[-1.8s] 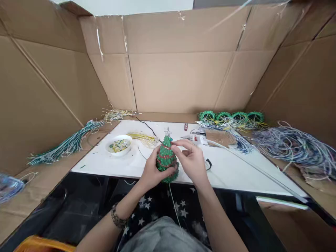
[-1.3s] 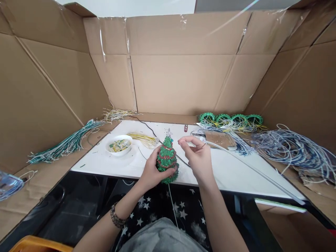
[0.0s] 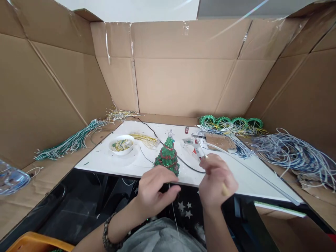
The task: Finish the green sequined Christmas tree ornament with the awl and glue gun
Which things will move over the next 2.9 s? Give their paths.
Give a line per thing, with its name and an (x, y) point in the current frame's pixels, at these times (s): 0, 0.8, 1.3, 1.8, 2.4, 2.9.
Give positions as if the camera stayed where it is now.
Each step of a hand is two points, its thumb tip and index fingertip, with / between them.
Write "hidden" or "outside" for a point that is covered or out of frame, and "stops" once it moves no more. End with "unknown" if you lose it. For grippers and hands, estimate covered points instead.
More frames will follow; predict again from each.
wooden-handled awl: (216, 176) (227, 165) (249, 204) (253, 208) hidden hidden
left hand: (180, 186)/(181, 182) (163, 172)/(165, 172) (161, 246)/(168, 229) (166, 210)/(161, 215) (194, 193)/(203, 179) (173, 178)/(171, 180)
right hand: (221, 167)/(202, 168) (272, 165)/(219, 155) (307, 211)/(244, 203) (310, 215)/(248, 208) (210, 168)/(212, 208) (212, 163)/(214, 200)

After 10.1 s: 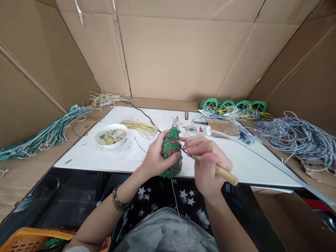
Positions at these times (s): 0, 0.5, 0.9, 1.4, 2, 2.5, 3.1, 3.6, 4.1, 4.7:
wooden-handled awl: (211, 167) (213, 160) (215, 158) (212, 157) (210, 162) (213, 148) (214, 146) (217, 148) (214, 156) (212, 157)
right hand: (209, 156)/(188, 158) (209, 143)/(188, 155) (213, 140)/(187, 154) (204, 138)/(186, 155) (216, 156)/(189, 157) (237, 133)/(196, 147) (232, 132)/(196, 148) (250, 143)/(197, 148) (243, 162)/(193, 152) (241, 165)/(192, 153)

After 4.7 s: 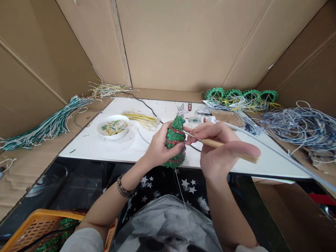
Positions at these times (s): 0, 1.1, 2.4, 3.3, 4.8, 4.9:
wooden-handled awl: (218, 145) (226, 140) (188, 129) (237, 146) (221, 138) (220, 139)
right hand: (252, 153)/(196, 142) (213, 118)/(205, 127) (183, 129)/(181, 129) (214, 130)/(219, 133) (217, 116)/(194, 137) (217, 118)/(193, 138)

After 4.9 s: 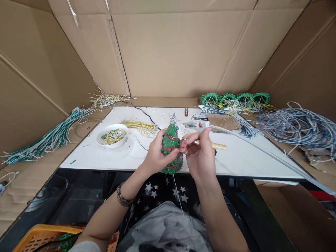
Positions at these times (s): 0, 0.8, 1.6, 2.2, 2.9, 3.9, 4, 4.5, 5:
wooden-handled awl: (211, 145) (207, 143) (202, 152) (199, 150) (193, 145) (190, 146) (188, 144) (193, 144) (192, 151)
right hand: (207, 125)/(187, 145) (200, 124)/(187, 143) (224, 153)/(192, 150) (195, 151)/(190, 143) (196, 147)/(188, 142) (186, 147)/(184, 145) (185, 145)/(185, 144) (191, 146)/(188, 140) (192, 151)/(187, 146)

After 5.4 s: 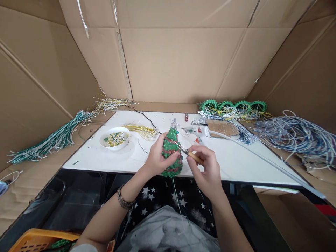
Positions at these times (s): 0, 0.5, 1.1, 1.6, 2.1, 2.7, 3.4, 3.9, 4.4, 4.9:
wooden-handled awl: (192, 155) (191, 158) (192, 156) (192, 157) (199, 155) (207, 158) (201, 148) (197, 145) (195, 153) (208, 157)
right hand: (190, 158)/(191, 150) (189, 160)/(186, 154) (191, 158)/(187, 151) (192, 160)/(185, 152) (197, 154)/(195, 148) (197, 155)/(191, 148) (194, 150)/(190, 144) (197, 146)/(192, 144) (190, 150)/(186, 148) (197, 154)/(194, 149)

